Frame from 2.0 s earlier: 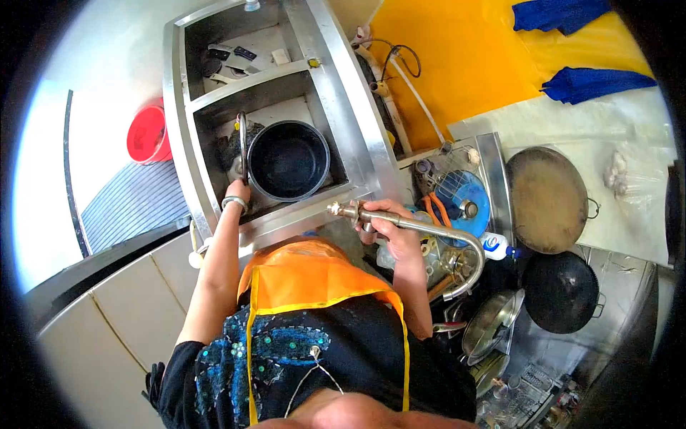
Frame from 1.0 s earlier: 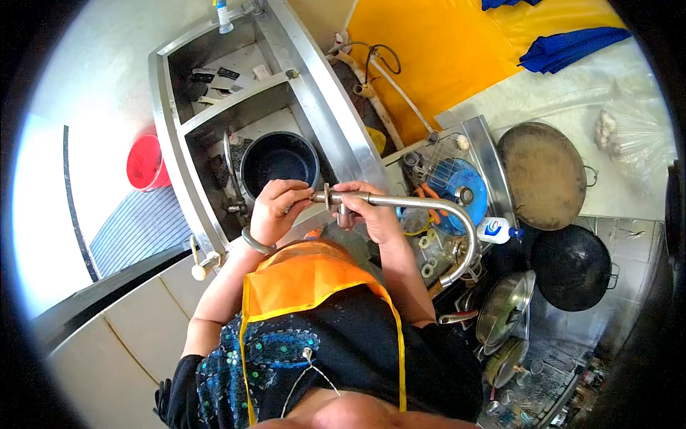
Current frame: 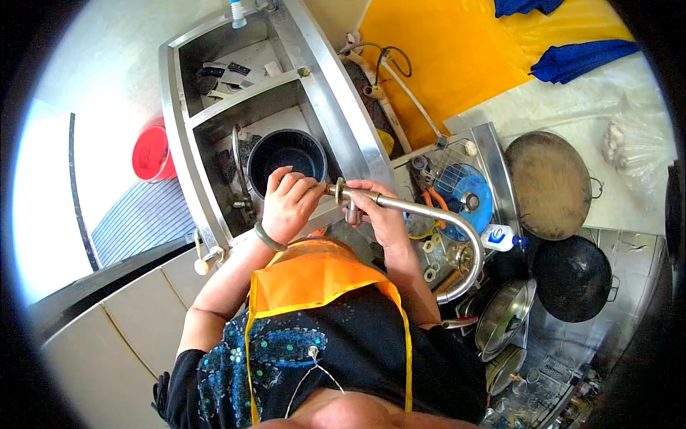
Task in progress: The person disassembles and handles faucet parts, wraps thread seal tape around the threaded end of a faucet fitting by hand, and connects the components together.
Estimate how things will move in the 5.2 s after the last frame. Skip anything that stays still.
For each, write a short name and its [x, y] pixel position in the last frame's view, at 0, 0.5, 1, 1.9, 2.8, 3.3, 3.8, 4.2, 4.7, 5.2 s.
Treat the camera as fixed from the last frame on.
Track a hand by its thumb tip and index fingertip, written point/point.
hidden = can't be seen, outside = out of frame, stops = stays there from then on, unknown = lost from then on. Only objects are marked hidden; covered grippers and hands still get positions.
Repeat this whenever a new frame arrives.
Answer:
steel gooseneck faucet: [408, 207] [409, 206] [411, 204] [402, 218] [418, 209] [417, 212] [425, 206] stops
scrap of white thread seal tape: [322, 189] [325, 185] [318, 181] [307, 174] [319, 191] [327, 201] [336, 195] [343, 191] [351, 186] [359, 175]
left hand: [315, 197]/[323, 187] [315, 189]/[316, 183] [321, 195]/[323, 184] [286, 163]/[285, 164] [331, 196]/[332, 187] [325, 186]/[321, 186] [332, 191]/[333, 178] [335, 197]/[341, 184] [340, 181]/[343, 186] [357, 183]/[357, 184]
right hand: [356, 194]/[350, 186] [360, 195]/[354, 185] [365, 191]/[358, 183] [354, 202]/[352, 186] [374, 205]/[368, 192] [369, 208]/[362, 198] [384, 194]/[376, 183] [382, 197]/[378, 187] [398, 195]/[388, 186] [403, 187]/[391, 178]

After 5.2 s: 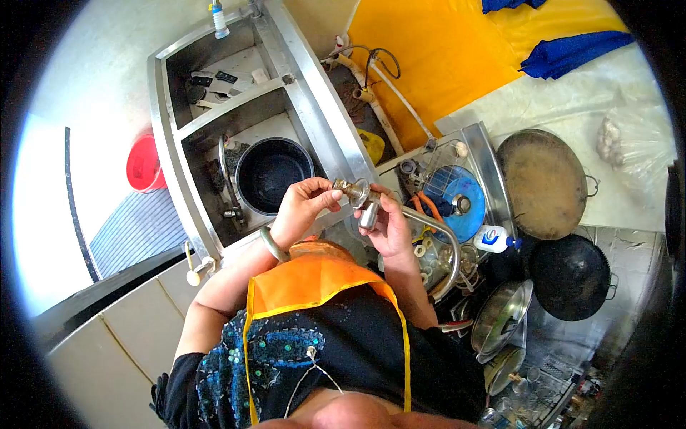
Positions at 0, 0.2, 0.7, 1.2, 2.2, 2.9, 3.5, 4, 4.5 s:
steel gooseneck faucet: [413, 214] [416, 214] [422, 217] [418, 221] [413, 216] [408, 222] [405, 232] [409, 238] [407, 246]
scrap of white thread seal tape: [340, 186] [346, 184] [349, 187] hidden hidden [323, 200] [324, 206] [326, 210] [337, 204]
left hand: [338, 194]/[338, 194] [341, 193]/[342, 196] [334, 191]/[333, 186] [341, 196]/[341, 191] [331, 194]/[329, 188] [322, 182]/[322, 187] [320, 208]/[322, 202] [310, 197]/[310, 200] [321, 215]/[330, 201]
right hand: [385, 196]/[373, 187] [389, 197]/[379, 186] [390, 203]/[383, 192] [375, 208]/[370, 195] [368, 203]/[363, 190] [364, 217]/[358, 202] [357, 225]/[352, 213] [362, 232]/[359, 217] [359, 229]/[361, 212]

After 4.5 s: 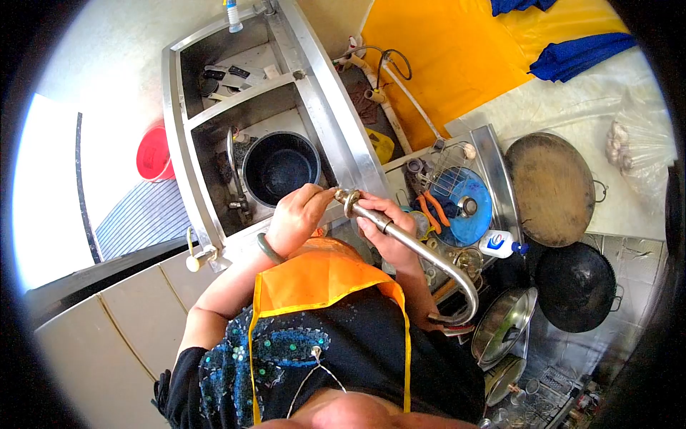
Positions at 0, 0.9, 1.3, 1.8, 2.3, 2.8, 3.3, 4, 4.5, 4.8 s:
steel gooseneck faucet: [408, 240] [400, 247] [396, 258] [400, 269] [414, 237] [418, 229] [418, 228] [410, 229] stops
scrap of white thread seal tape: [339, 194] [330, 201] [331, 204] [334, 202] [341, 203] [337, 205] [335, 209] hidden hidden hidden
left hand: [323, 205]/[332, 191] [324, 196]/[328, 190] [326, 200]/[332, 198] [331, 207]/[339, 199] [330, 211]/[339, 194] [326, 210]/[336, 198] [327, 212]/[335, 201] [318, 223]/[326, 215] stops
right hand: [360, 220]/[363, 203] [350, 230]/[353, 210] [355, 236]/[351, 223] [360, 242]/[356, 230] [370, 228]/[371, 211] [370, 220]/[368, 208] [371, 221]/[369, 208] [363, 226]/[359, 216] stops

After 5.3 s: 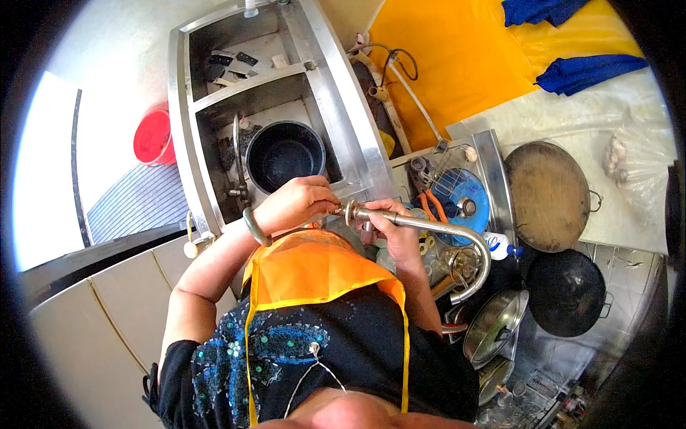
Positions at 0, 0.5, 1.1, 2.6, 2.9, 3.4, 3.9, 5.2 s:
steel gooseneck faucet: [416, 222] [412, 222] [408, 221] [416, 210] [416, 216] [403, 224] [410, 222] [415, 206]
scrap of white thread seal tape: hidden hidden [323, 212] [349, 170] [352, 168] [356, 160] [354, 161] [360, 148]
left hand: [331, 208]/[335, 203] [329, 204]/[329, 202] [329, 200]/[325, 200] [338, 175]/[340, 172] [342, 174]/[342, 172] [349, 168]/[344, 166] [345, 167]/[343, 169] [349, 154]/[353, 156]
right hand: [372, 215]/[368, 207] [368, 216]/[366, 207] [365, 218]/[360, 209] [395, 187]/[389, 180] [383, 192]/[385, 181] [371, 192]/[378, 180] [379, 192]/[384, 179] [391, 179]/[394, 168]

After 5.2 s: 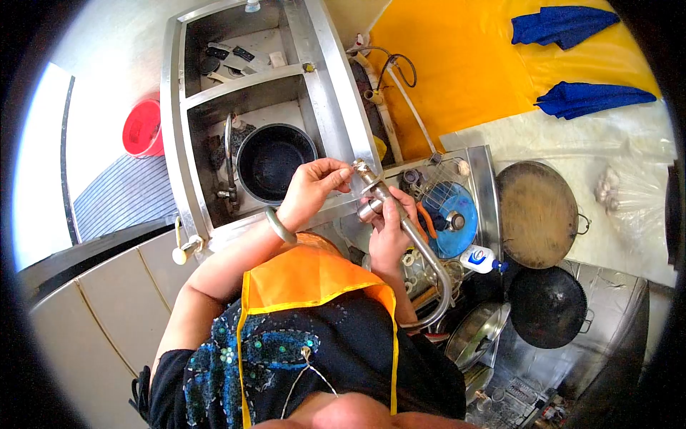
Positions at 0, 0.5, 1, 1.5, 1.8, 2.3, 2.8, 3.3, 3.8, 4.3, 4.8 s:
steel gooseneck faucet: [409, 228] [408, 230] [413, 229] [412, 225] [413, 224] [409, 222] [412, 236] [415, 237] [412, 243] [410, 240] [413, 236]
scrap of white thread seal tape: [357, 165] [357, 166] [358, 172] [355, 166] [356, 167] [337, 191] [341, 198] [339, 207] [337, 210] [321, 211] [333, 215]
left hand: [346, 170]/[350, 172] [350, 170]/[350, 173] [344, 173]/[352, 176] [350, 173]/[350, 174] [348, 171]/[349, 173] [335, 167]/[338, 172] [328, 190]/[324, 195] [330, 208]/[333, 205] [329, 217]/[326, 218] [310, 187]/[316, 194] [322, 208]/[330, 212]
right hand: [388, 200]/[391, 188] [386, 203]/[390, 190] [394, 207]/[395, 194] [397, 199]/[391, 185] [400, 195]/[388, 184] [383, 210]/[376, 197] [379, 224]/[381, 212] [384, 230]/[382, 216] [372, 229]/[372, 216] [377, 235]/[370, 221] [384, 223]/[382, 210]

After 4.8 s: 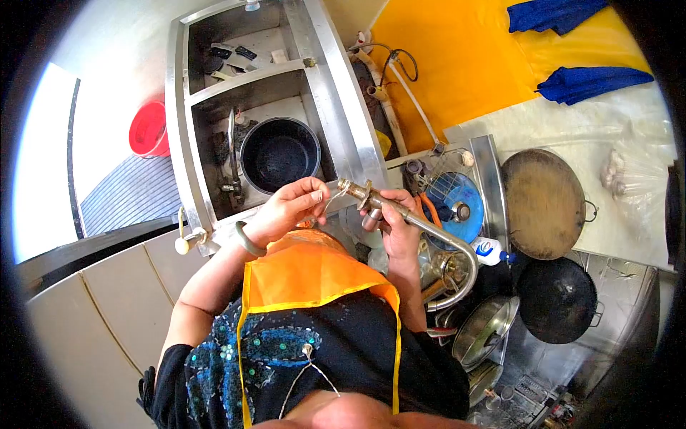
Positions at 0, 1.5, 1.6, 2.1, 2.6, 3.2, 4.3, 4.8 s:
steel gooseneck faucet: [415, 219] [415, 221] [413, 221] [406, 225] [412, 221] [414, 204] [281, 163] [253, 197]
scrap of white thread seal tape: [332, 198] [337, 180] [334, 178] [326, 190] [329, 187] [337, 173] hidden hidden
left hand: [320, 191]/[329, 196] [325, 180]/[329, 187] [323, 167]/[329, 170] [327, 191]/[321, 189] [324, 178]/[321, 192] [333, 175]/[337, 184] [117, 107]/[121, 114] [107, 104]/[107, 104]
right hand: [384, 205]/[382, 194] [381, 207]/[380, 194] [377, 209]/[377, 195] [362, 216]/[361, 205] [376, 211]/[374, 198] [386, 189]/[383, 178] [259, 155]/[262, 149] [245, 183]/[251, 178]

